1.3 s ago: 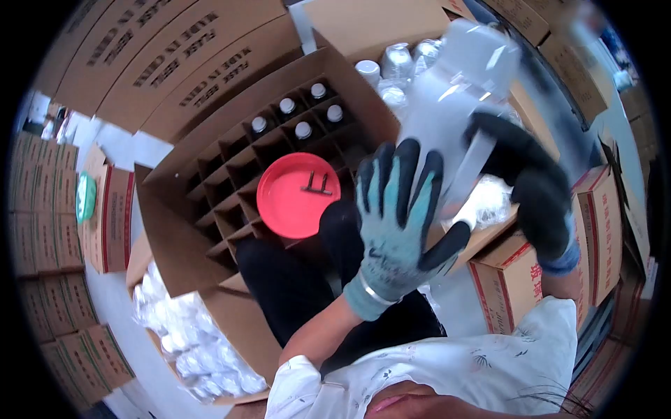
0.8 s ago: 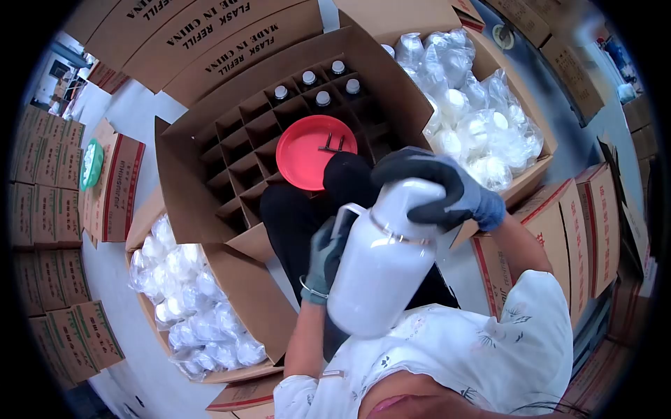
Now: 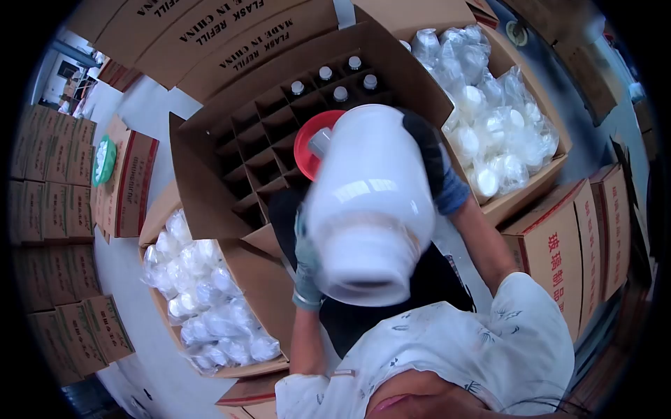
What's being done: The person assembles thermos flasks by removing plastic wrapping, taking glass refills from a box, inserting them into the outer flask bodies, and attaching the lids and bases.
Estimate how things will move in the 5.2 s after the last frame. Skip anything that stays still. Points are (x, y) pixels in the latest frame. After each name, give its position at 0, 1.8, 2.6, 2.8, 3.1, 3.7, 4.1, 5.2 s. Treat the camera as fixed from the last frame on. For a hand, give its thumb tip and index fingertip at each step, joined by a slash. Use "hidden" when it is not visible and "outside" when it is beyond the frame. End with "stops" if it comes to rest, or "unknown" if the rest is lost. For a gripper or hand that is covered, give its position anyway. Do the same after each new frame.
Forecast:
white flask body with handle: (371, 194) (346, 259) (346, 259) (346, 259) (346, 259) (346, 259) (358, 278) (304, 261)
round white flask base with black plug: hidden (292, 141) (349, 148) stops
silver glass refill: (340, 96) (340, 96) (336, 93) (338, 95) (321, 77) (295, 152) (282, 261) (304, 232)
left hand: (328, 242)/(323, 221) (300, 149)/(284, 132) (287, 132)/(292, 126) (294, 128)/(298, 124) (298, 128)/(299, 119) (249, 169)/(236, 150) (262, 268)/(243, 243) (313, 274)/(305, 257)
right hand: (397, 140)/(385, 116) (304, 152)/(288, 108) (332, 93)/(332, 83) (335, 99)/(331, 83) (345, 69)/(349, 52) (354, 162)/(359, 127) (431, 299)/(421, 257) (336, 303)/(270, 221)

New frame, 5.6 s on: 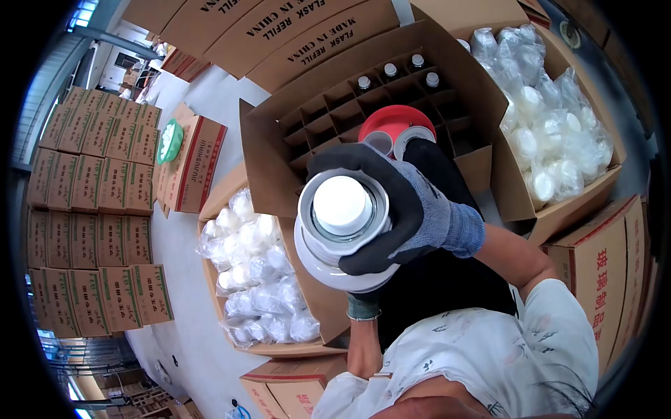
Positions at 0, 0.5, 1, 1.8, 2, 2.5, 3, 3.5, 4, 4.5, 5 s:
white flask body with handle: (344, 236) (350, 232) (408, 235) (419, 234) (419, 234) (419, 234) (419, 234) (421, 252) (444, 264) (434, 287) (448, 254)
round white flask base with black plug: (415, 139) (415, 139) (409, 141) (368, 106) (373, 104) (372, 117) (399, 150) (408, 229) (482, 253) (473, 267) (494, 233)
silver glass refill: (342, 207) hidden hidden (411, 215) (411, 215) (411, 215) (411, 215) hidden hidden hidden hidden
left hand: (384, 263)/(371, 242) (316, 238)/(317, 220) (412, 216)/(405, 214) (357, 123)/(359, 97) (377, 124)/(380, 97) (338, 126)/(363, 107) (398, 187)/(389, 151) (405, 252)/(397, 217) (418, 246)/(415, 229) (414, 263)/(424, 259) (400, 232)/(406, 219)
right hand: (353, 269)/(328, 170) (427, 267)/(416, 220) (426, 166)/(407, 153) (400, 112)/(384, 84) (397, 118)/(385, 79) (396, 131)/(378, 87) (409, 141)/(391, 135) (392, 207)/(382, 199) (475, 233)/(459, 212) (450, 290)/(426, 252) (483, 210)/(463, 180)

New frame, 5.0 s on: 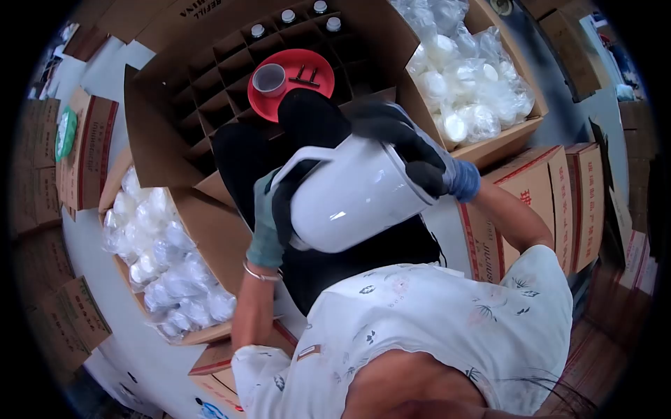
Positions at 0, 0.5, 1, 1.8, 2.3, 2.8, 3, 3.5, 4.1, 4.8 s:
white flask body with handle: (354, 196) (355, 152) (273, 148) (231, 196) (250, 175) (227, 201) (232, 204) (205, 110) (318, 214) (330, 212)
white cup lid: (269, 80) (269, 80) (269, 80) (269, 80) (269, 80) (269, 80) (266, 76) (279, 76) (335, 106) (291, 125)
round white flask base with black plug: (408, 170) hidden hidden (236, 161) (270, 136) (221, 152) (204, 152) (133, 116) hidden hidden
two-pronged metal key tool: (305, 79) (305, 79) (305, 79) (295, 66) (296, 119) (310, 75) hidden hidden hidden (312, 82)
left hand: (292, 179)/(298, 163) (327, 172)/(343, 141) (204, 184)/(209, 153) (178, 198)/(187, 188) (189, 187)/(197, 172) (188, 212)/(168, 194) (206, 227)/(203, 208) (246, 154)/(235, 136) (282, 162)/(284, 138) (258, 146)/(254, 134)
right hand: (393, 141)/(365, 109) (387, 106)/(363, 100) (301, 89)/(283, 78) (283, 55)/(276, 55) (270, 119)/(254, 102) (300, 81)/(304, 73) (285, 88)/(280, 69) (296, 107)/(279, 58) (300, 72)/(297, 75) outside/(397, 0)

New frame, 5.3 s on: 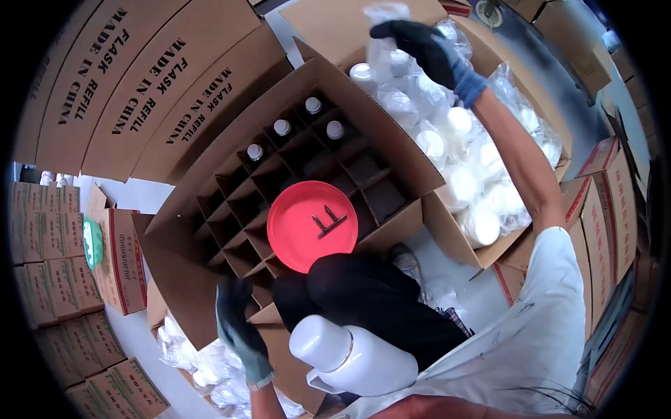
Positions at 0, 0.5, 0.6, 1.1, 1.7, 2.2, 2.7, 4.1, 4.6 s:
white flask body with handle: (372, 363) (372, 363) (372, 363) (372, 363) (389, 376) (520, 248) (488, 60) hidden hidden
white cup lid: (320, 343) (320, 343) (320, 343) (320, 343) (373, 359) (545, 174) (488, 40) hidden hidden
clear plastic bag: (386, 37) (257, 191) (262, 214) (323, 321) (383, 390) (533, 270) (488, 54) hidden hidden
white flask body with handle: (375, 93) (375, 93) (375, 93) (375, 93) (375, 93) (375, 93) (375, 93) (366, 291) (379, 363)
white cup lid: (362, 74) (362, 74) (362, 74) (362, 74) (362, 74) (362, 74) (362, 74) (344, 183) (347, 319)
left hand: (232, 308)/(226, 282) (365, 225)/(293, 176) (307, 221)/(288, 196) (283, 357)/(293, 337) outside/(414, 409) (452, 409)/(473, 394) (420, 289)/(417, 266) (289, 320)/(290, 289) (352, 392)/(313, 357)
right hand: (398, 41)/(377, 35) outside/(102, 12) (131, 46)/(139, 37) (389, 293)/(391, 274) (451, 384)/(442, 371) (560, 223)/(558, 202) (480, 66)/(488, 69) (416, 301)/(397, 277) (334, 338)/(308, 318)

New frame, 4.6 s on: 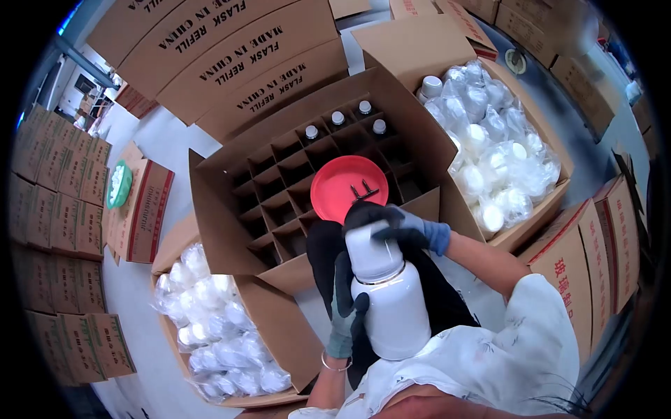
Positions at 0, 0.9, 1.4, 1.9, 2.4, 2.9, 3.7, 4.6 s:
white flask body with handle: (392, 310) (387, 273) (386, 308) stops
white cup lid: (373, 249) (359, 192) stops
round white flask base with black plug: hidden (394, 241) (375, 288) (371, 276) (360, 267) (369, 249) (334, 177) (302, 171)
silver glass refill: (380, 129) (380, 129) (380, 129) (380, 129) (380, 129) (380, 129) (380, 129) (355, 115)
left hand: (375, 297)/(345, 259) (334, 311)/(331, 292) (341, 281)/(338, 266) (333, 270)/(334, 258) (307, 300)/(313, 284) (375, 286)/(358, 238) (356, 198)/(335, 173) (323, 172)/(333, 158)
right hand: (375, 219)/(353, 212) (409, 227)/(396, 219) (394, 275)/(386, 262) (387, 311)/(371, 289) (410, 249)/(403, 233) (376, 249)/(358, 222) (342, 175)/(330, 171) (370, 120)/(361, 98)

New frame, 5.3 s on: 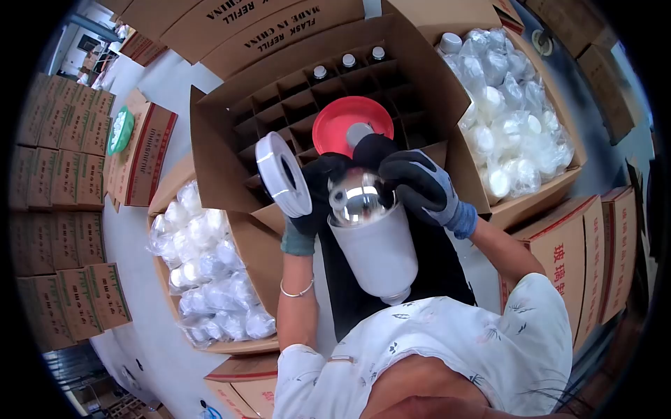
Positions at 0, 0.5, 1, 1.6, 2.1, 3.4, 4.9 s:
white flask body with handle: (377, 251) (377, 251) (367, 258) (320, 272) (324, 249) (375, 254) (375, 254)
round white flask base with black plug: (283, 174) (328, 132) (339, 127) (339, 127) (339, 127) (328, 122) (379, 169)
silver glass refill: (360, 198) (348, 212) (345, 231) (342, 245) (357, 211) (359, 221) hidden
left hand: (331, 180)/(327, 156) (314, 123)/(313, 129) (345, 246)/(346, 211) (312, 288)/(298, 267) (328, 271)/(313, 254) (293, 128)/(308, 115) (381, 223)/(400, 190)
right hand: (397, 193)/(388, 171) (401, 357)/(378, 353) (395, 315)/(374, 300) (359, 290)/(321, 233) (360, 256)/(345, 191) (346, 107)/(336, 93) (367, 177)/(353, 166)

